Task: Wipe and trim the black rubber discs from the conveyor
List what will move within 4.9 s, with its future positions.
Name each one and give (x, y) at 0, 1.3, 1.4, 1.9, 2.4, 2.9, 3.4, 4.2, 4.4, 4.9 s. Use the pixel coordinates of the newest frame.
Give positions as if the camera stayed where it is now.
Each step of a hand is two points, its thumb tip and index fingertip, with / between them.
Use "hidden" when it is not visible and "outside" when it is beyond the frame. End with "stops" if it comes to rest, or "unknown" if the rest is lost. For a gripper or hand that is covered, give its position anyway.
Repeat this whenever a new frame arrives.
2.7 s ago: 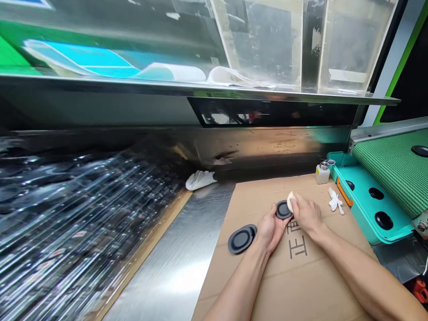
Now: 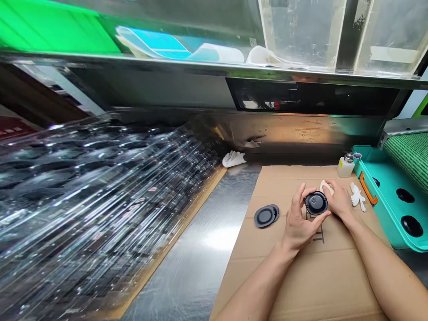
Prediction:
black rubber disc: (316, 203) (318, 204) (319, 206) (312, 210) (310, 206) (308, 205) (303, 199) (309, 201) (307, 202) (313, 207)
cream half-round sponge: (325, 187) (325, 188) (325, 188) (325, 189) (325, 187) (328, 206) stops
small white cloth: (358, 196) (358, 196) (358, 196) (358, 196) (358, 196) (346, 197) (329, 198) (328, 196) (321, 198) (322, 202)
left hand: (329, 215)/(305, 183) (330, 218)/(300, 185) (332, 220)/(301, 184) (308, 198)/(312, 198) (313, 213)/(304, 189) (313, 211)/(309, 197) (307, 194)/(306, 193) (306, 190)/(319, 197) (301, 191)/(317, 199) (312, 191)/(320, 206)
right hand: (326, 187)/(326, 183) (325, 187)/(325, 183) (325, 187)/(325, 183) (325, 188)/(325, 183) (326, 186)/(326, 183) (334, 188)/(335, 191) (322, 184)/(321, 186) (322, 186)/(321, 188) (317, 193)/(317, 198) (320, 201)/(319, 205)

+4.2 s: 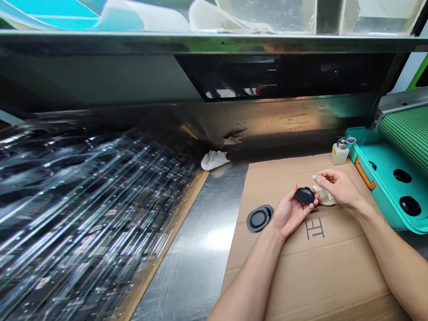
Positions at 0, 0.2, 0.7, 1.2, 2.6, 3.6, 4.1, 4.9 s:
black rubber disc: (304, 195) (303, 196) (309, 201) (309, 203) (281, 178) stops
black rubber disc: hidden hidden hidden hidden outside (264, 239) (308, 189) (303, 184)
cream half-round sponge: (326, 197) (326, 197) (326, 197) (326, 197) (326, 197) (320, 188) (317, 182) (307, 182)
small white cloth: (324, 190) (316, 191) (318, 194) (333, 179) hidden (351, 185) stops
stack of black rubber discs: (259, 218) (259, 218) (259, 218) (259, 218) hidden (265, 244) (254, 241) (254, 241)
left hand: (299, 184)/(314, 190) (295, 185)/(312, 192) (306, 185)/(317, 199) (309, 190)/(316, 194) outside/(417, 125) (268, 231)/(268, 227) (297, 179)/(306, 179) (301, 173)/(306, 169)
right hand: (316, 178)/(316, 180) (312, 186)/(313, 191) (316, 193)/(316, 197) (329, 178)/(326, 180) (340, 176)/(336, 174) (317, 190)/(317, 183) (315, 182)/(316, 175) (308, 189)/(305, 178)

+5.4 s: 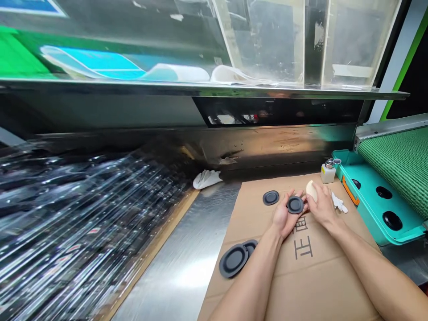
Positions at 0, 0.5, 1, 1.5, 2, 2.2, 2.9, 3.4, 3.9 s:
cream half-round sponge: (312, 191) (303, 204) (299, 199) (302, 198) (305, 199) (303, 200) (322, 191) stops
small white cloth: (339, 203) (339, 203) (339, 203) (339, 203) (339, 203) (339, 203) (300, 199) (304, 193) hidden
left hand: (289, 192)/(294, 189) (289, 193)/(299, 190) (295, 194)/(304, 194) (294, 194)/(305, 193) (293, 194)/(301, 193) (288, 194)/(297, 191) (288, 193)/(298, 189) (289, 194)/(299, 191) (293, 195)/(302, 192)
right hand: (310, 195)/(311, 184) (304, 202)/(302, 198) (302, 199)/(301, 194) (303, 199)/(304, 197) (304, 201)/(306, 197) (304, 200)/(304, 196) (299, 202)/(296, 202) (303, 201)/(299, 199) (307, 194)/(303, 194)

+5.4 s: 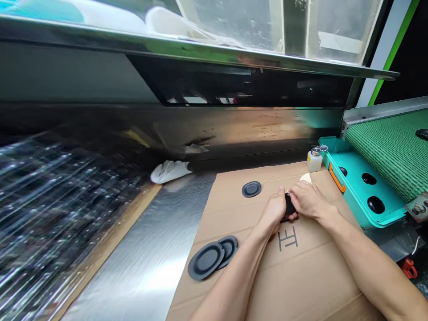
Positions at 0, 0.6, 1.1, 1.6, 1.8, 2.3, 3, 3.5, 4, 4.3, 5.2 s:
black rubber disc: (290, 204) (279, 201) (281, 200) (280, 199) (278, 198) (273, 194) (272, 195) (273, 194) (276, 195) (274, 196) (279, 195)
cream half-round sponge: (306, 178) (306, 178) (306, 178) (306, 178) (306, 178) (305, 181) (278, 191) (268, 206) (275, 199) (301, 183) (306, 187)
small white cloth: hidden (280, 194) (285, 194) (289, 210) (290, 217) (295, 237) (295, 237) (295, 237) (295, 237) (295, 237) (272, 204)
left hand: (288, 187)/(296, 197) (277, 187)/(286, 190) (276, 189)/(288, 187) (276, 190)/(286, 186) (270, 189)/(282, 184) (262, 186)/(275, 182) (268, 186)/(281, 180) (265, 187)/(276, 183) (267, 188)/(280, 184) (265, 188)/(279, 185) (276, 190)/(286, 183)
right hand: (290, 195)/(289, 197) (282, 195)/(278, 196) (285, 198)/(282, 201) (289, 190)/(287, 192) (288, 200)/(285, 199) (303, 187)/(305, 182) (275, 204)/(275, 194) (274, 214)/(272, 213) (276, 208)/(271, 201) (298, 188)/(297, 184) (277, 204)/(274, 206)

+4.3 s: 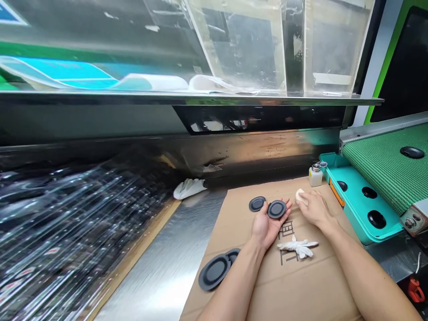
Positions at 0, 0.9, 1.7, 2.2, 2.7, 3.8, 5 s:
black rubber disc: (277, 210) (281, 208) (276, 213) (284, 215) (279, 214) (284, 207) (216, 273)
small white cloth: (298, 247) (273, 217) (293, 237) (282, 206) (293, 205) (301, 224) (300, 230)
left hand: (268, 202)/(281, 199) (279, 203)/(287, 197) (267, 204)/(282, 204) (270, 201)/(288, 207) (272, 201)/(288, 204) (295, 211)/(280, 190) (222, 275)/(222, 245)
right hand: (299, 201)/(298, 198) (279, 217)/(276, 219) (291, 217)/(294, 222) (290, 205)/(288, 206) (298, 205)/(296, 207) (302, 209)/(302, 210) (299, 211)/(300, 213)

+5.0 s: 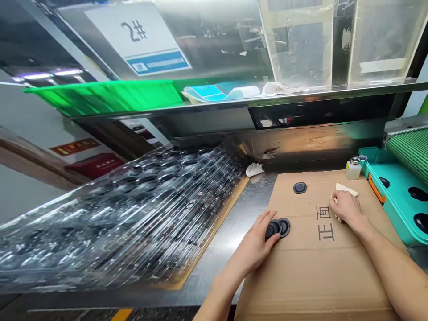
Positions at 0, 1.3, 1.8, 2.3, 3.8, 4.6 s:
black rubber disc: outside outside outside (320, 188) (319, 194) (321, 194)
cream half-round sponge: (346, 189) (346, 189) hidden hidden (324, 190) (330, 196)
small white cloth: (336, 214) (331, 212) (342, 215) (354, 219) stops
left hand: (276, 233)/(276, 212) (327, 204)/(327, 189) outside (320, 185)/(318, 183) (318, 187)/(326, 186) (316, 188)/(323, 185)
right hand: (335, 200)/(335, 202) (325, 208)/(324, 205) unknown

